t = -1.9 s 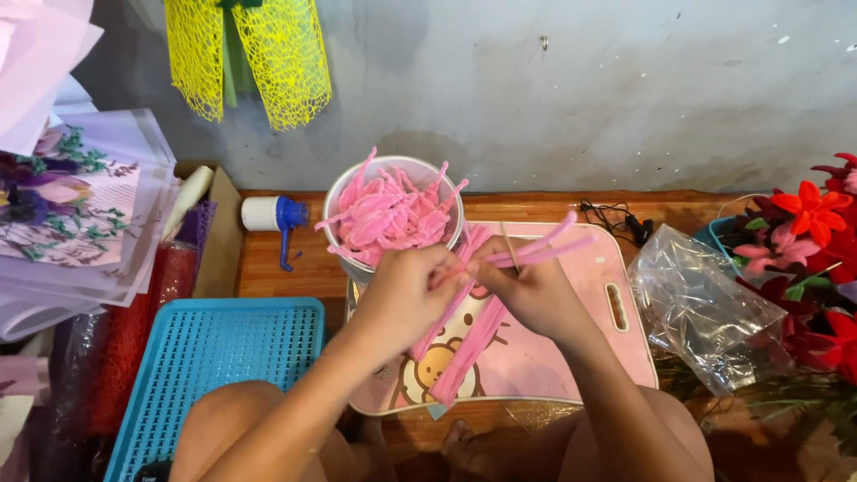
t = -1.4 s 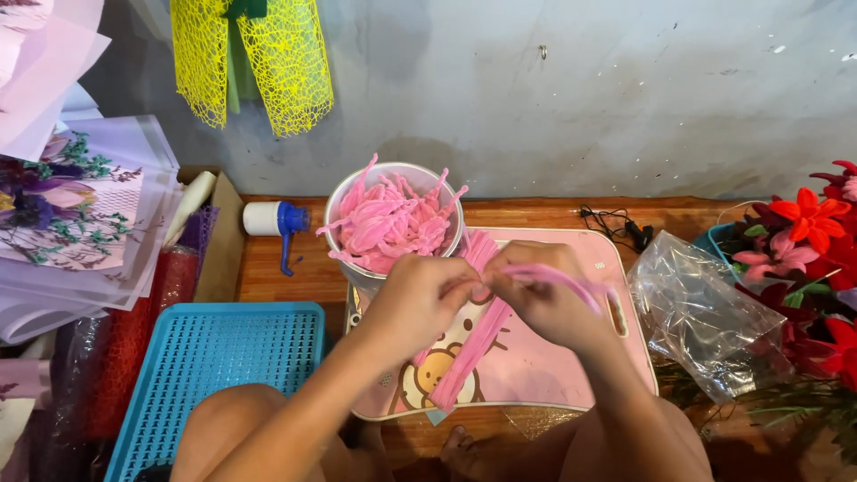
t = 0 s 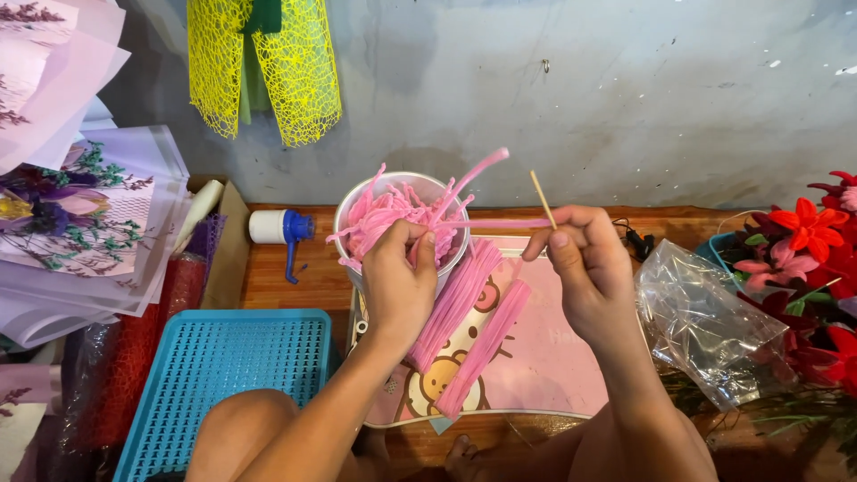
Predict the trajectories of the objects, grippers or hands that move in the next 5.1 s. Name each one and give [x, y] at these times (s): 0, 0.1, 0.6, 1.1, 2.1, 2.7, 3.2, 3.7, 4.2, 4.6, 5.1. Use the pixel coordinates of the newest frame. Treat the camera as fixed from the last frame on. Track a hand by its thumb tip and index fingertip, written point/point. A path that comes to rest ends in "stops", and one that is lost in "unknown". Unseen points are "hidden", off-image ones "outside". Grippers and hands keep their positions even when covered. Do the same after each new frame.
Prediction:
small bunch of pink pipe cleaners with a twisted stem: [431, 230] [434, 230] [434, 231] [487, 264] [471, 252] [487, 266] [494, 261] [496, 266] [504, 266] [477, 250] [485, 270]
thin wooden stick: [546, 208] [553, 203] [539, 213] hidden hidden hidden hidden [536, 253] [563, 195] [523, 256] [472, 336]
left hand: [429, 239]/[428, 239] [432, 240]/[431, 242] [430, 241]/[431, 243] [483, 265]/[493, 264] [467, 251]/[478, 244] [479, 268]/[487, 257] [485, 267]/[492, 256] [491, 271]/[499, 262] [500, 274]/[503, 268] [473, 253]/[481, 244] [475, 271]/[483, 264]
right hand: [558, 235]/[548, 213] [560, 233]/[555, 218] [545, 237]/[542, 224] [512, 290]/[508, 295] [518, 289]/[515, 277] [520, 292]/[525, 297] [544, 295]/[531, 296] [552, 255]/[544, 248] [578, 230]/[573, 233] [529, 307]/[530, 308] [513, 335]/[515, 343]

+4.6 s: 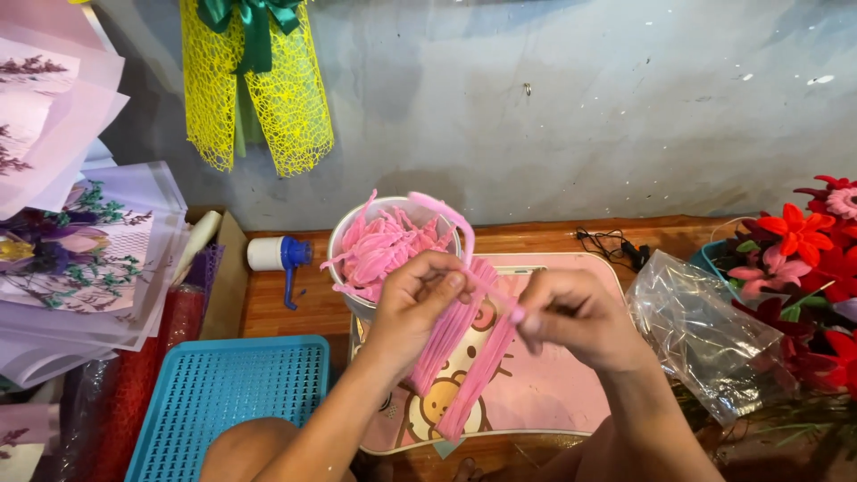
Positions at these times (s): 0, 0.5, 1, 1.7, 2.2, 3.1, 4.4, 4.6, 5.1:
small bunch of pink pipe cleaners with a twisted stem: [465, 272] [473, 291] [482, 303] [480, 335] [471, 296] [467, 261] [457, 271] [465, 283] [467, 276]
thin wooden stick: [510, 275] [464, 356] [466, 364] [469, 374] [467, 327] [463, 250] [449, 266] [454, 277] [458, 272]
left hand: [461, 275]/[468, 265] [463, 293]/[472, 285] [478, 304]/[484, 305] [477, 332]/[474, 336] [459, 305]/[469, 299] [458, 276]/[465, 259] [454, 273]/[460, 276] [467, 284]/[468, 296] [465, 282]/[473, 284]
right hand: [516, 325]/[518, 327] [504, 354]/[506, 362] [509, 321]/[499, 331] [506, 370]/[541, 373] [486, 305]/[499, 319] [487, 278]/[496, 303] [473, 292]/[467, 296] [476, 296]/[472, 300] [476, 291]/[470, 293]

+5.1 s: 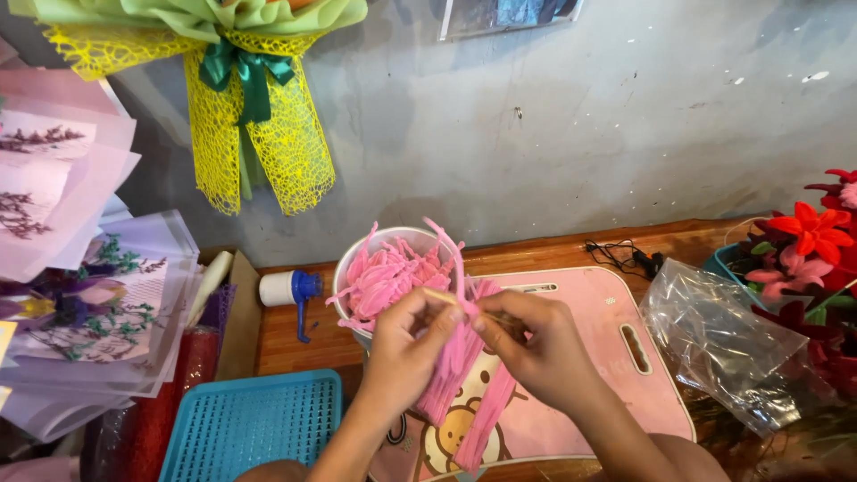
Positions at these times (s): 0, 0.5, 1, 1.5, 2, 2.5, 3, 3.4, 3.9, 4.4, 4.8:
small bunch of pink pipe cleaners with a twisted stem: [462, 305] [433, 309] [472, 313] [481, 342] [496, 364] [504, 372] [482, 325] [473, 330] [420, 289] [442, 321] [408, 287]
thin wooden stick: [453, 303] [441, 308] [518, 247] [537, 233] [549, 227] [547, 232] [568, 217] [531, 286] [488, 318] [447, 353] [411, 383]
left hand: [461, 312]/[469, 313] [452, 312]/[458, 308] [469, 329]/[449, 359] [486, 351]/[452, 370] [501, 352]/[510, 375] [503, 349]/[526, 406] [485, 333]/[494, 330] [471, 334]/[480, 328] [425, 297]/[431, 296] [441, 327]/[454, 315] [412, 291]/[418, 289]
right hand: [471, 320]/[467, 322] [470, 322]/[474, 336] [541, 274]/[528, 258] [557, 262]/[547, 261] [566, 260]/[559, 252] [566, 262]/[559, 254] [581, 249]/[577, 245] [541, 280]/[535, 283] [520, 319]/[511, 321] [505, 305]/[504, 312] [449, 384]/[450, 389]

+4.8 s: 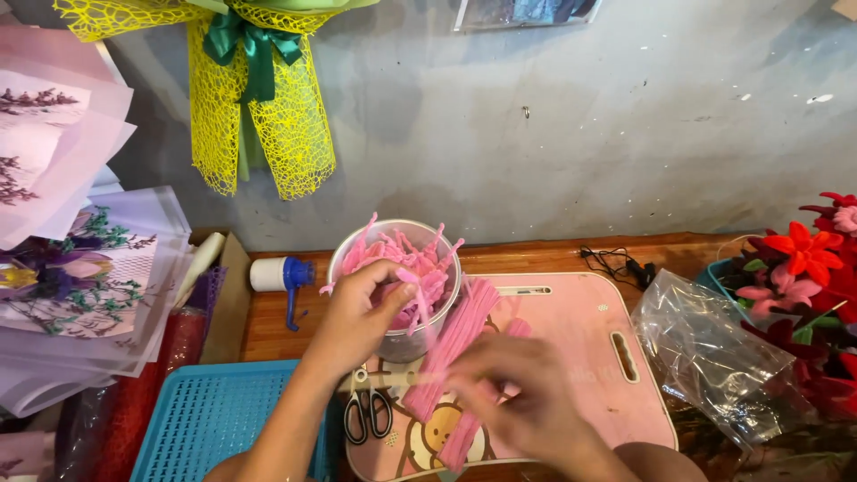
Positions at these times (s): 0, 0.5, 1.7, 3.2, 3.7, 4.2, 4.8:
small bunch of pink pipe cleaners with a twisted stem: [411, 281] [434, 330] [471, 344] [471, 331] [467, 333] [473, 331] [473, 320]
thin wooden stick: [408, 379] hidden hidden [472, 403] hidden hidden hidden
left hand: [413, 285]/[419, 285] [444, 341]/[451, 336] [477, 348]/[475, 347] [473, 334]/[478, 332] [469, 335]/[469, 341] [475, 335]/[480, 335] [477, 329]/[486, 320]
right hand: [447, 382]/[448, 387] [494, 328]/[499, 344] [527, 292]/[525, 296] [490, 398]/[511, 404] [496, 357]/[496, 373] [501, 322]/[513, 341] [514, 318]/[515, 333]

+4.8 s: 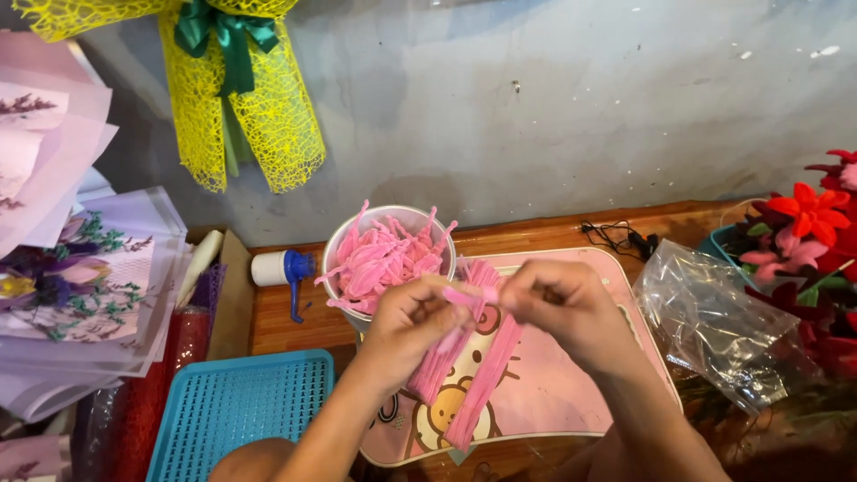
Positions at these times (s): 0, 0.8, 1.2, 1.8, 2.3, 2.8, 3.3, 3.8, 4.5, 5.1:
small bunch of pink pipe cleaners with a twisted stem: [462, 301] [443, 287] [433, 282] [438, 297] [428, 288] [423, 291] [359, 253] [445, 291] [446, 303] [299, 227]
thin wooden stick: hidden [447, 262] [431, 261] [435, 280] [418, 273] [415, 271] [434, 289] [461, 258] [453, 279] [622, 181]
left hand: [467, 311]/[476, 301] [447, 290]/[448, 286] [441, 284]/[438, 276] [455, 299]/[454, 305] [454, 298]/[454, 284] [450, 300]/[449, 307] [381, 249]/[384, 260] [446, 281]/[471, 256] [456, 308]/[455, 305] [289, 227]/[293, 222]
right hand: [503, 297]/[505, 312] [472, 293]/[469, 297] [458, 291]/[462, 292] [456, 304]/[457, 308] [456, 304]/[452, 302] [457, 306]/[456, 329] [465, 311]/[485, 334] [458, 302]/[458, 296] [476, 301]/[493, 328] [580, 235]/[576, 260]

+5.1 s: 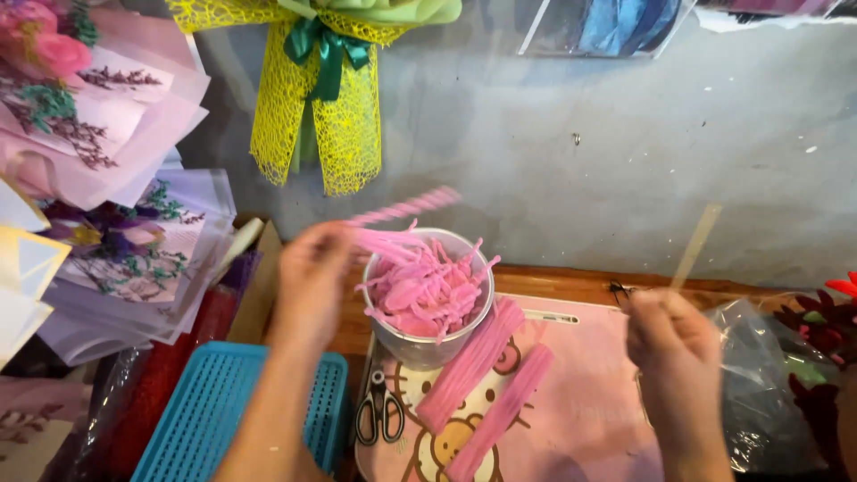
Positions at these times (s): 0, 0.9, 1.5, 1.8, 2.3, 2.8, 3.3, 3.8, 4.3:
small bunch of pink pipe cleaners with a twisted stem: [359, 236] [459, 290] [420, 256] [512, 327] [484, 311] [463, 287] [480, 304] [446, 278] [423, 271]
thin wooden stick: [691, 254] [576, 306] [582, 296] [560, 287] [528, 302] [547, 325] [537, 312] [510, 308] [582, 271]
left hand: [350, 234]/[354, 230] [451, 284]/[454, 282] [410, 264]/[411, 257] [506, 341]/[516, 332] [490, 313]/[487, 315] [466, 289]/[470, 287] [485, 303]/[481, 307] [451, 276]/[450, 274] [431, 279]/[432, 268]
right hand: [637, 298]/[629, 322] [558, 327]/[556, 353] [567, 308]/[553, 337] [533, 312]/[525, 330] [505, 335]/[501, 345] [516, 336]/[513, 348] [503, 339]/[510, 358] [487, 343]/[488, 363] [563, 325]/[555, 324]

